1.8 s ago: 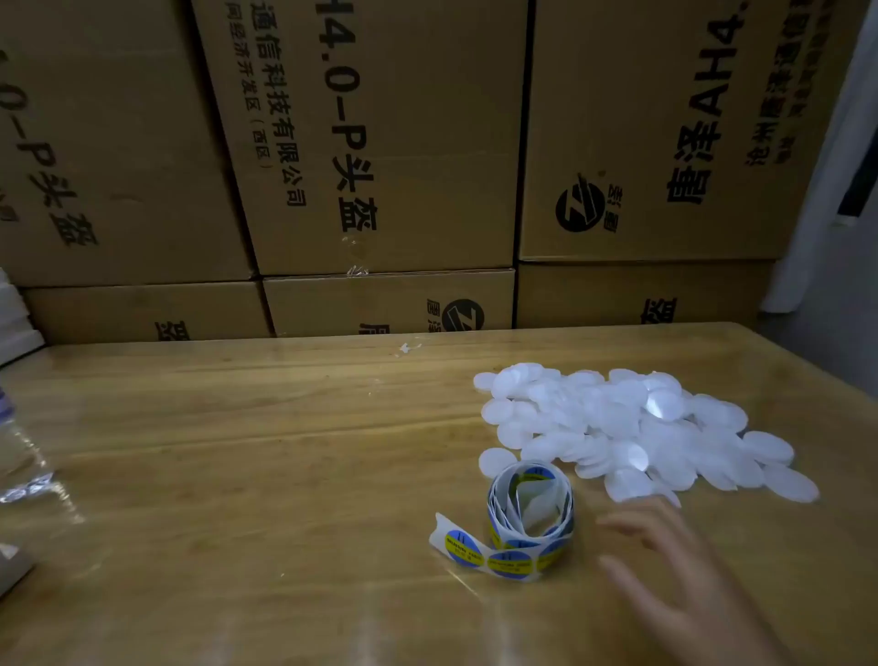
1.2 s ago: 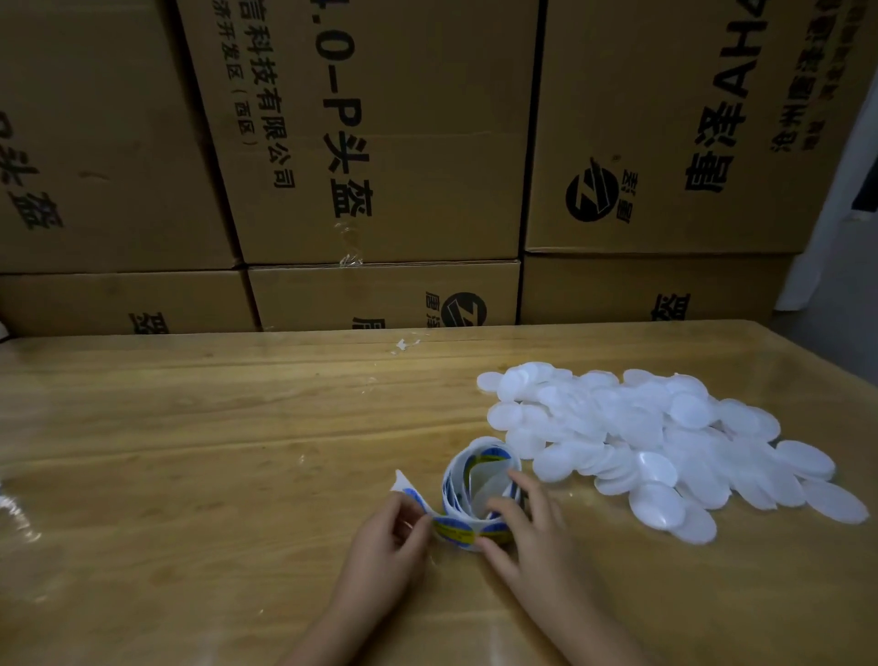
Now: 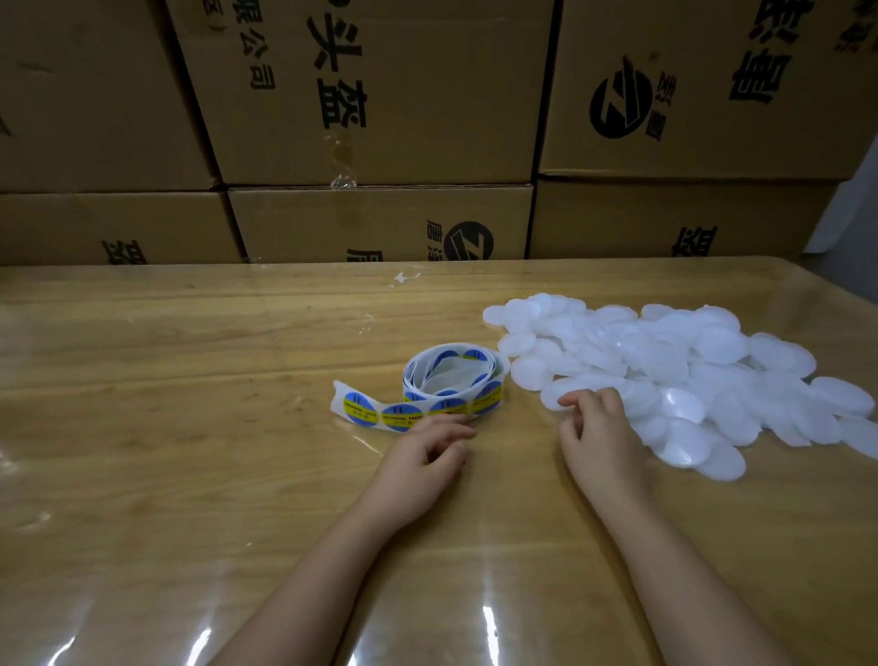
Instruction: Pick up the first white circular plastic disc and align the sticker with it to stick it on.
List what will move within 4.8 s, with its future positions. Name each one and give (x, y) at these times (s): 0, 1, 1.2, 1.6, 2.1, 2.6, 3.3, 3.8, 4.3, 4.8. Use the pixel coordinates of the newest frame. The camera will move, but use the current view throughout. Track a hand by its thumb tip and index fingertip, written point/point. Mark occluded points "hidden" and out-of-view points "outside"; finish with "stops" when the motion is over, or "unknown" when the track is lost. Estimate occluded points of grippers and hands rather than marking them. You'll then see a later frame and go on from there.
roll of blue and yellow stickers: (454, 383) (454, 383) (454, 383) (454, 383) (454, 383) (454, 383) (476, 399) (493, 394) stops
white plastic disc: (562, 395) (526, 407) (510, 423) (463, 429) (460, 419) (459, 411) (350, 364) (390, 380) (409, 379) (435, 415)
round blue and yellow sticker: (361, 409) (361, 409) (361, 409) (361, 409) (361, 409) (361, 409) (401, 412) (432, 435) (448, 441) (471, 422)
round blue and yellow sticker: (402, 417) (402, 417) (402, 417) (402, 417) hidden hidden (441, 430) hidden hidden hidden
left hand: (461, 443)/(479, 439) (438, 415)/(442, 449) (432, 411)/(436, 449) (448, 420)/(460, 426) (447, 421)/(448, 412) (448, 420)/(444, 420) (349, 380)/(352, 389) (380, 388)/(385, 397) (399, 390)/(405, 397) (423, 422)/(438, 417)
right hand: (574, 412)/(567, 399) (529, 423)/(527, 400) (502, 435)/(508, 417) (450, 453)/(457, 397) (482, 412)/(485, 407) (482, 416)/(477, 399) (509, 422)/(504, 414) (442, 445)/(443, 427) (459, 427)/(465, 421) (489, 399)/(487, 392)

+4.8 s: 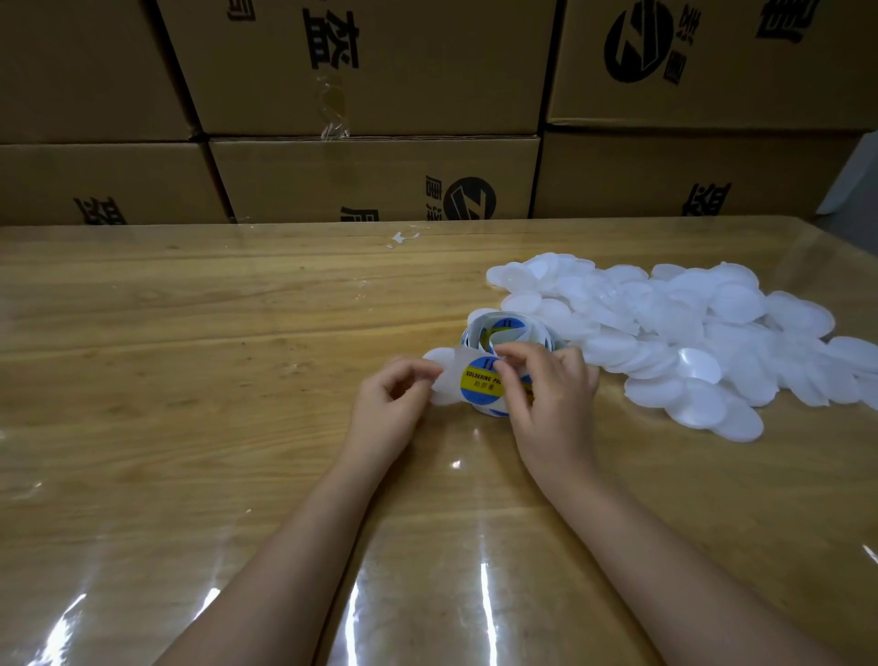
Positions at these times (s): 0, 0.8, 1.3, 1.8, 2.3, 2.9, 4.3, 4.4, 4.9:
white plastic disc: (442, 375) (451, 396) (456, 399) (426, 389) (421, 345) (478, 370) (483, 377) (484, 377) (469, 376)
round blue and yellow sticker: (483, 380) (470, 366) (467, 361) (503, 343) (493, 345) (484, 369) (487, 377) (488, 377) (470, 376)
left hand: (429, 383)/(445, 377) (447, 380)/(460, 381) (454, 383)/(464, 383) (428, 366)/(431, 377) (404, 358)/(403, 316) (461, 385)/(464, 363) (465, 394)/(462, 370) (466, 395)/(464, 369) (458, 378)/(460, 361)
right hand: (501, 357)/(498, 350) (463, 384)/(477, 377) (484, 370)/(483, 376) (536, 343)/(522, 344) (520, 352)/(515, 337) (495, 362)/(500, 344) (489, 366)/(498, 353) (489, 366)/(501, 353) (490, 367)/(492, 346)

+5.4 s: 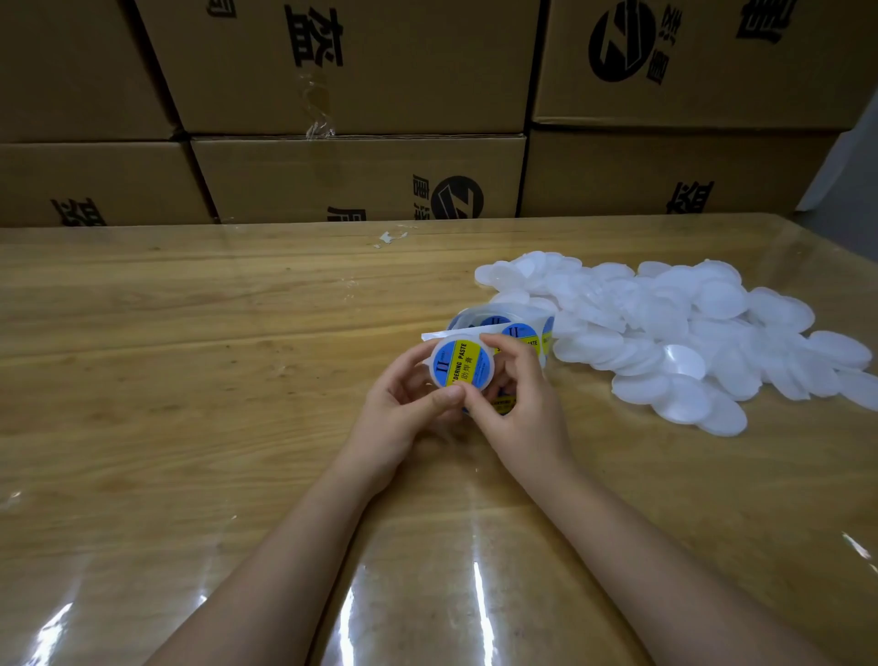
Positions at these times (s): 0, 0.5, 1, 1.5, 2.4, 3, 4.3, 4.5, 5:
white plastic disc: (461, 367) (460, 370) (459, 375) (445, 386) (453, 379) (447, 382) (459, 394) (451, 387) (440, 380)
round blue and yellow sticker: (462, 365) (460, 369) (459, 375) (445, 386) (453, 379) (447, 382) (459, 394) (451, 387) (440, 380)
left hand: (460, 392)/(453, 344) (449, 376)/(455, 342) (444, 368)/(457, 341) (429, 363)/(442, 345) (437, 369)/(454, 362) (427, 362)/(448, 359) (472, 397)/(457, 365) (451, 381)/(448, 365) (420, 359)/(436, 381)
right hand: (457, 383)/(479, 335) (470, 377)/(481, 350) (470, 372)/(482, 366) (441, 392)/(457, 368) (457, 388)/(449, 382) (460, 376)/(442, 387) (465, 358)/(456, 402) (459, 369)/(450, 397) (452, 386)/(431, 388)

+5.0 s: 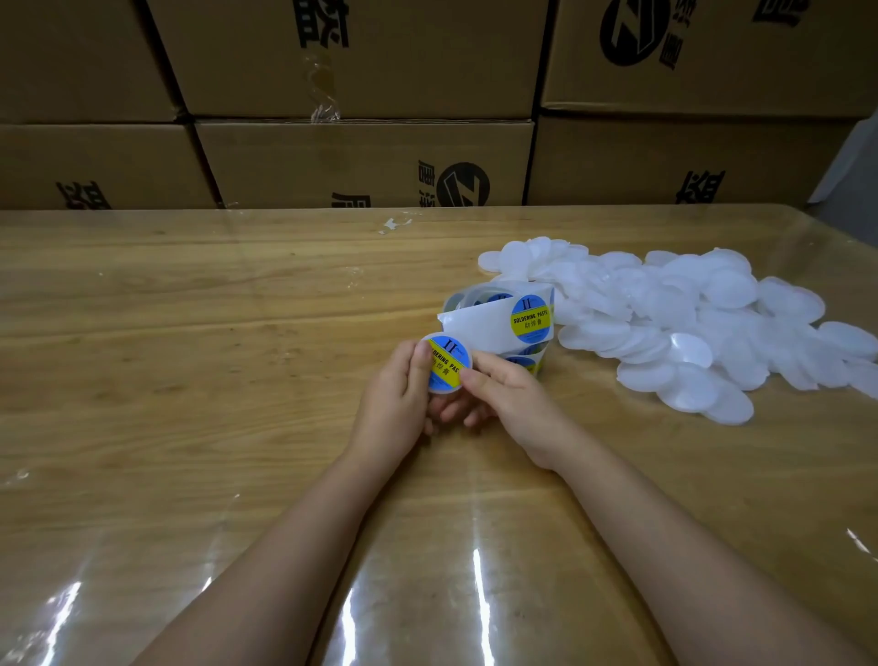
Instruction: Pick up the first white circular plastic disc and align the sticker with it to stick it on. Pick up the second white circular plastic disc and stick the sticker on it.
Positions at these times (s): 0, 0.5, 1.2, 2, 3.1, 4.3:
white plastic disc: (443, 363) (440, 371) (451, 362) (385, 355) (349, 324) (349, 324)
round blue and yellow sticker: (443, 363) (440, 371) (451, 362) (388, 352) (349, 323) (349, 323)
left hand: (424, 342)/(439, 365) (445, 363)/(446, 345) (431, 353)/(437, 333) (397, 364)/(387, 366) (419, 351)/(418, 349) (438, 357)/(440, 354)
right hand: (455, 370)/(434, 371) (447, 376)/(443, 381) (471, 351)/(453, 376) (465, 357)/(452, 377) (467, 353)/(461, 389) (573, 332)/(566, 307)

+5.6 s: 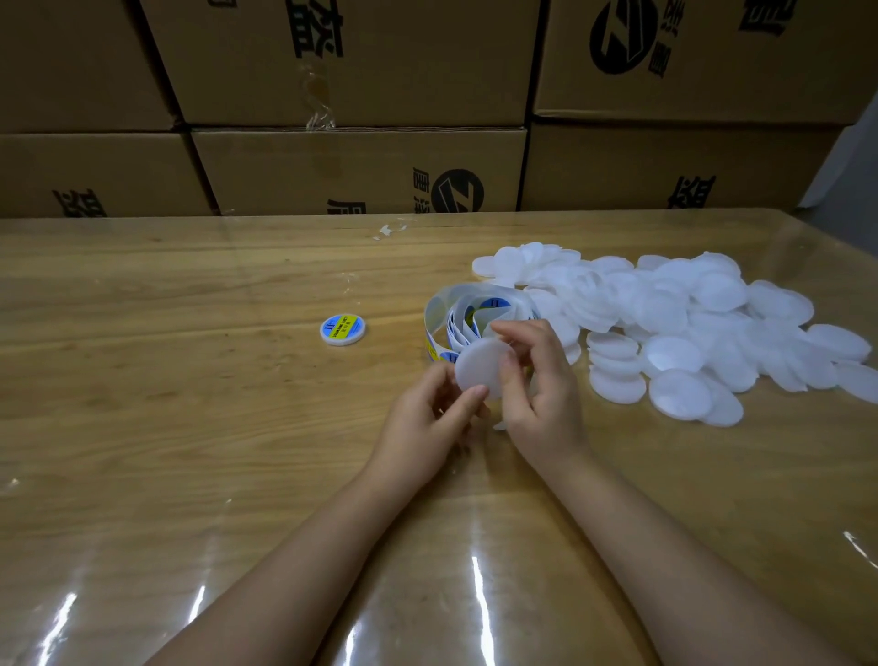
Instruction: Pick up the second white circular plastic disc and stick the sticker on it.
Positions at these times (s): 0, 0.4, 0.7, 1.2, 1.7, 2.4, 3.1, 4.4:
roll of blue and yellow stickers: (479, 331) (481, 330) (475, 332) (477, 341) (473, 346) (475, 345) (478, 347) (475, 353)
white plastic disc: (484, 368) (491, 370) (460, 345) (387, 334) (431, 338) (414, 332) (414, 334) (420, 328)
round blue and yellow sticker: hidden hidden (506, 366) (485, 379) (452, 392) (437, 407) (439, 411) (482, 327)
left hand: (482, 387)/(478, 388) (482, 385)/(483, 390) (453, 365)/(455, 379) (407, 344)/(408, 337) (425, 354)/(430, 362) (425, 345)/(432, 350) (421, 347)/(430, 356) (407, 346)/(406, 322)
right hand: (512, 350)/(496, 321) (560, 363)/(518, 315) (516, 366)/(500, 343) (545, 356)/(518, 320) (495, 369)/(482, 354) (445, 394)/(433, 367) (447, 389)/(440, 390) (511, 334)/(510, 327)

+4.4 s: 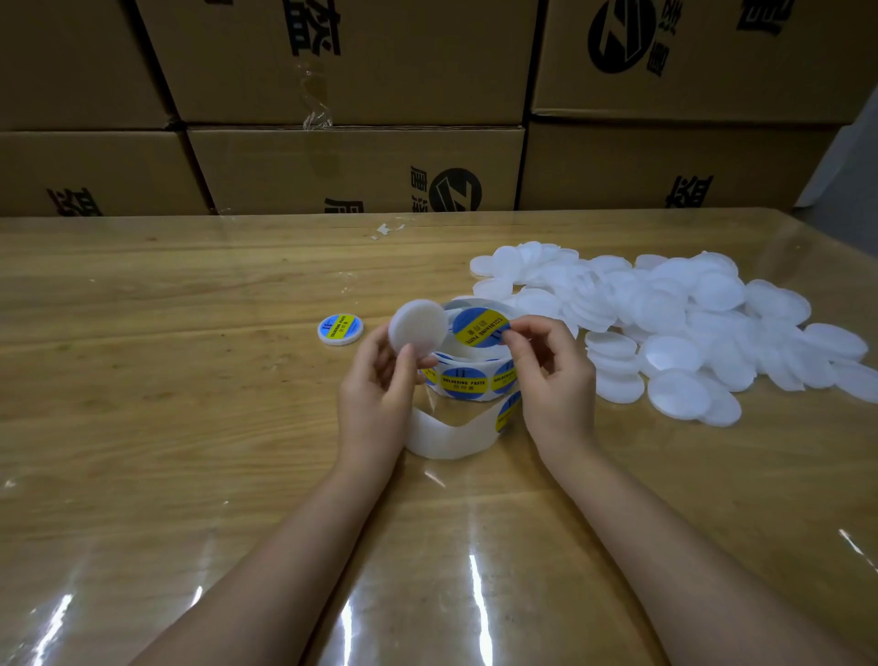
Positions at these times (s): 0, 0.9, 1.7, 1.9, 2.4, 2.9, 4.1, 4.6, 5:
white plastic disc: (418, 328) (455, 345) (459, 347) (460, 348) (468, 353) (447, 342) (460, 356) (455, 351) (442, 342)
round blue and yellow sticker: (480, 327) (463, 349) (464, 350) (466, 350) (472, 355) (448, 342) (460, 356) (455, 347) (442, 342)
left hand: (405, 346)/(404, 322) (443, 362)/(447, 339) (446, 366)/(448, 340) (448, 366)/(451, 341) (459, 369)/(465, 346) (426, 348)/(441, 349) (430, 350)/(450, 359) (425, 348)/(443, 363) (409, 338)/(434, 347)
right hand: (510, 334)/(509, 326) (489, 346)/(485, 338) (488, 347)/(487, 336) (487, 347)/(488, 336) (482, 346)/(499, 339) (498, 338)/(470, 335) (497, 335)/(472, 324) (460, 361)/(431, 351) (480, 353)/(450, 354)

